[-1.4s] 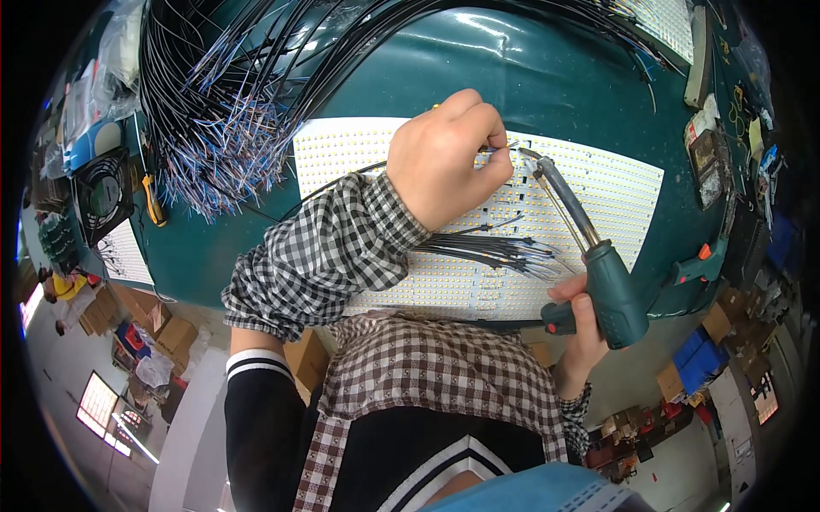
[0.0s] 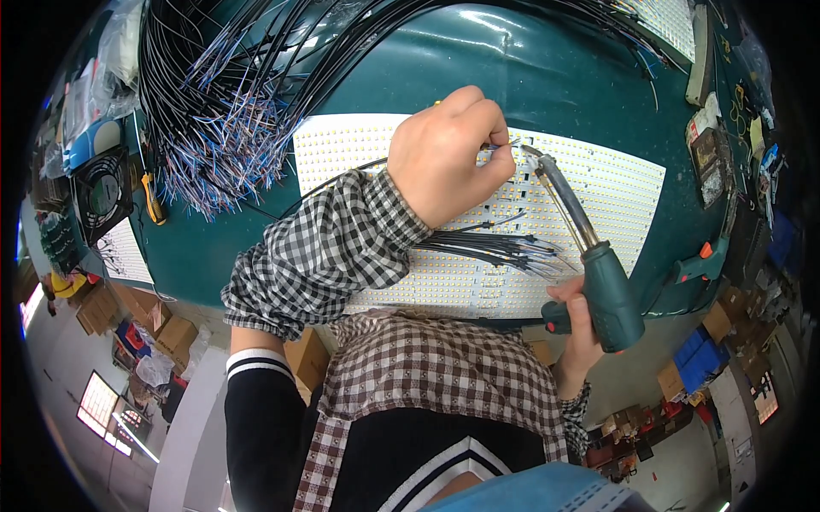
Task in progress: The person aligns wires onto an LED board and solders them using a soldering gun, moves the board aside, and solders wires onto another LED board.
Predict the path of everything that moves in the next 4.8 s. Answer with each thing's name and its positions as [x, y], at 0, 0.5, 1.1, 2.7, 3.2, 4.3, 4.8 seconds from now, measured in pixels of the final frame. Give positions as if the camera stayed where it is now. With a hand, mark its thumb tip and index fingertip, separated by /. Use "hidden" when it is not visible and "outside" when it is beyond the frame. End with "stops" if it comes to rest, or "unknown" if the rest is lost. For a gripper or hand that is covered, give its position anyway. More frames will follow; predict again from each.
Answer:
green soldering gun: [605, 278] [613, 279] [627, 281] [609, 278] [607, 277] [638, 299] [640, 301]
thin black cable: [364, 166] [363, 165] [368, 152] [368, 150] [368, 151] [348, 147] [348, 147]
left hand: [494, 143]/[488, 139] [496, 144]/[488, 138] [501, 142]/[499, 135] [503, 146]/[498, 138] [503, 148]/[498, 139] [488, 223]/[489, 215] [492, 172]/[487, 164]
right hand: [568, 294]/[573, 281] [580, 297]/[582, 280] [602, 299]/[603, 267] [573, 295]/[575, 283] [571, 295]/[575, 279] [619, 315]/[622, 272] [618, 319]/[625, 278]

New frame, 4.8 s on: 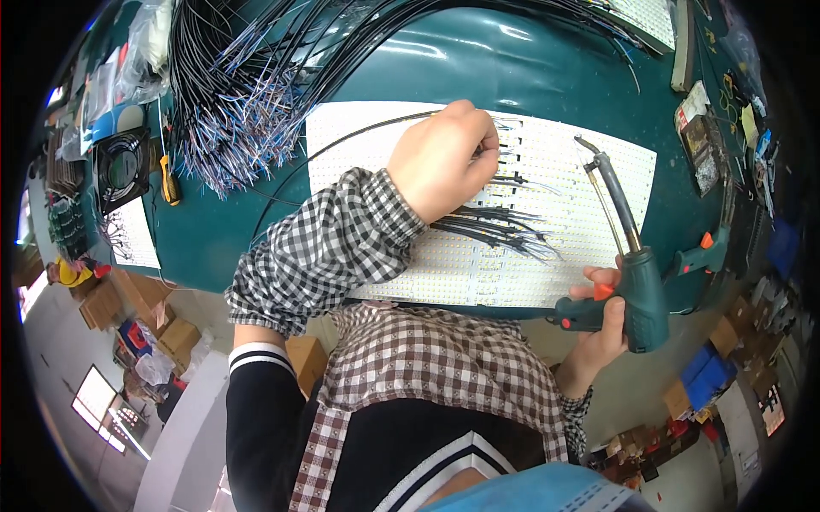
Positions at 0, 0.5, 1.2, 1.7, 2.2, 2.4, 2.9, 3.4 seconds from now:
green soldering gun: [641, 279] [632, 275] [605, 270] [600, 263] [606, 268] [611, 268] [623, 269] [613, 269]
right hand: [620, 295]/[625, 259] [610, 296]/[610, 262] [572, 287]/[573, 274] [567, 282]/[569, 272] [573, 285]/[574, 272] [582, 286]/[581, 268] [598, 282]/[598, 257] [586, 287]/[586, 264]

